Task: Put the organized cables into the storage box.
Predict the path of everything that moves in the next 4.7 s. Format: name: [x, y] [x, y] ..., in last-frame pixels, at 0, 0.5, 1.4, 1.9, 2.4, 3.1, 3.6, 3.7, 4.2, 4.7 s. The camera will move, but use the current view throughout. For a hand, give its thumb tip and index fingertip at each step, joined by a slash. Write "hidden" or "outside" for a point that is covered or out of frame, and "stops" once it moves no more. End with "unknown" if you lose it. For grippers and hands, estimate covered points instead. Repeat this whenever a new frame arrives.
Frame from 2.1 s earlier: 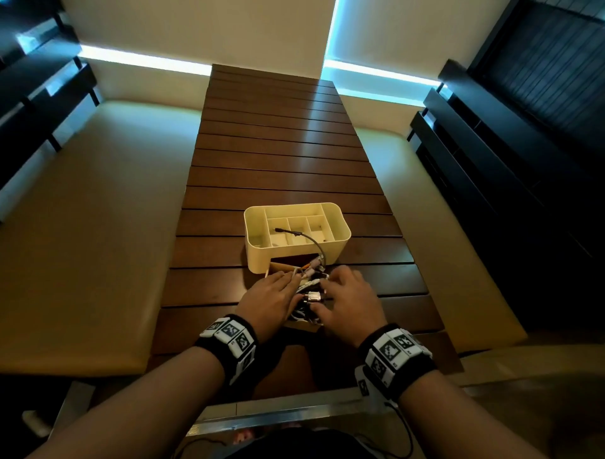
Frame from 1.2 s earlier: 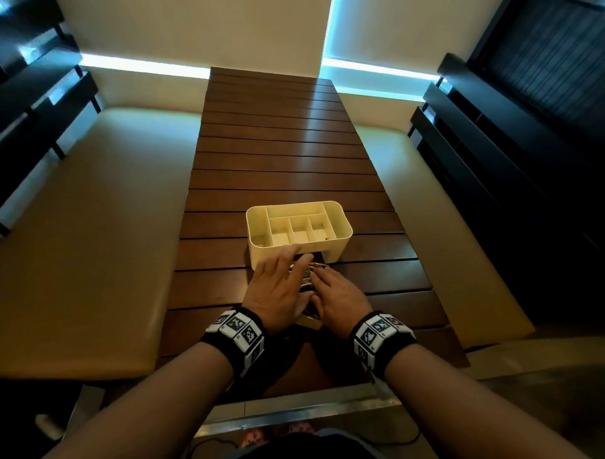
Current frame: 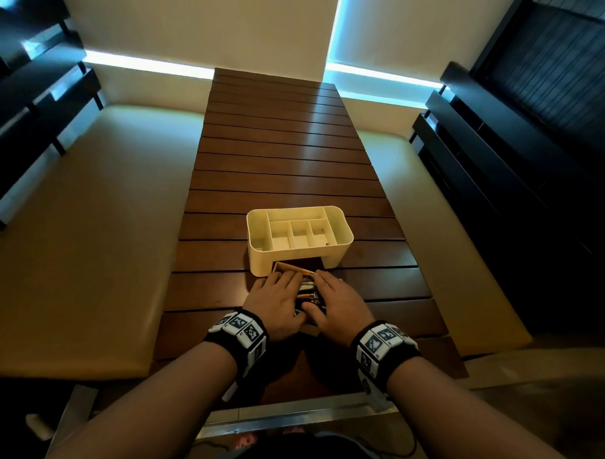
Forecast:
bundle of cables: [308, 292] [305, 298] [307, 296] [308, 294] [300, 295] [299, 294] [301, 293] [301, 292] [301, 293] [294, 294]
left hand: [307, 306]/[302, 271] [304, 307]/[307, 271] [313, 308]/[307, 265] [311, 302]/[304, 270] [300, 321]/[298, 282] [298, 315]/[293, 280] [296, 315]/[294, 278] [297, 314]/[294, 278] [297, 312]/[294, 277] [298, 319]/[295, 279]
right hand: [303, 301]/[313, 270] [307, 296]/[310, 269] [315, 292]/[308, 274] [311, 298]/[312, 267] [308, 298]/[301, 273] [313, 308]/[313, 294] [311, 306]/[310, 298] [310, 306]/[309, 299] [310, 312]/[313, 315] [296, 299]/[294, 270]

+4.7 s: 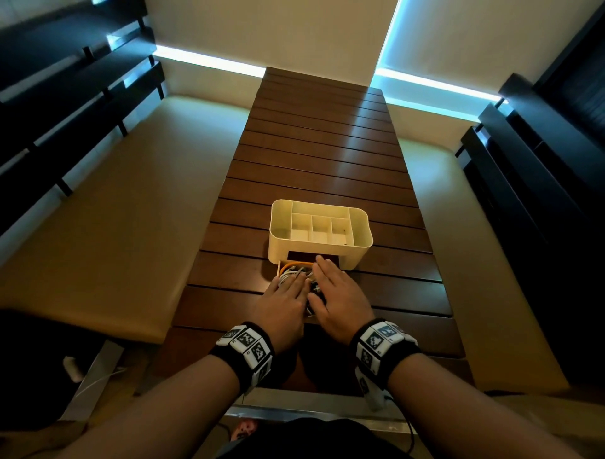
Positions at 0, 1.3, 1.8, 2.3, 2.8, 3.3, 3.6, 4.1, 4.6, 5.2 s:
cream plastic compartment organizer: [320, 232] [317, 239] [324, 243] [323, 243] [323, 244] [321, 247] stops
small plastic drawer: [306, 291] [316, 293] [318, 293] [318, 293] [318, 293] [317, 293] [316, 293] [316, 293] [318, 300] [316, 301]
bundle of cables: [308, 287] [325, 290] [327, 291] [328, 292] [327, 293] [327, 293] [329, 293] [326, 293] [323, 296] [316, 296]
left hand: [308, 312]/[311, 273] [324, 303]/[316, 267] [323, 303]/[315, 267] [322, 311]/[314, 274] [316, 318]/[317, 286] [316, 306]/[315, 286] [314, 305]/[319, 290] [314, 309]/[312, 289] [326, 288]/[332, 246] [321, 284]/[322, 265]
right hand: [309, 292]/[311, 263] [342, 261]/[332, 253] [346, 267]/[334, 262] [345, 269]/[336, 271] [343, 273]/[334, 273] [348, 276]/[335, 274] [342, 273]/[334, 272] [331, 284]/[333, 271] [331, 283]/[334, 271] [326, 317]/[321, 291]

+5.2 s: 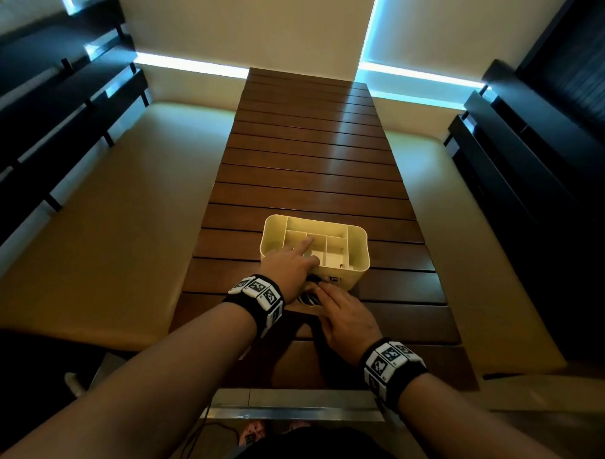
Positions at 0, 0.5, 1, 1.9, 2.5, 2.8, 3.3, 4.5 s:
cream plastic compartment organizer: [315, 250] [311, 248] [311, 250] [311, 253] [309, 254] [310, 256] [310, 260] [310, 268]
left hand: [315, 283]/[315, 263] [311, 283]/[316, 259] [309, 285]/[316, 261] [311, 284]/[317, 269] [313, 296]/[314, 272] [312, 293]/[318, 270] [311, 298]/[318, 276] [294, 300]/[309, 247]
right hand: [322, 314]/[316, 290] [322, 320]/[316, 288] [321, 308]/[320, 284] [324, 308]/[321, 291] [322, 309]/[322, 288] [334, 290]/[337, 271] [325, 297]/[333, 267] [329, 306]/[332, 275]

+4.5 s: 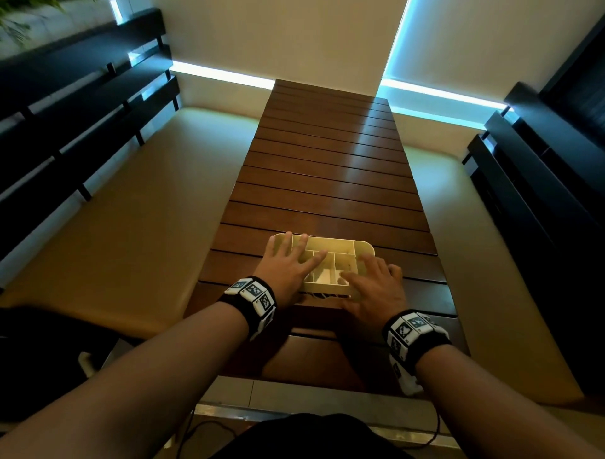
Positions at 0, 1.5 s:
left hand: [304, 297]/[323, 246] [199, 327]/[186, 303]

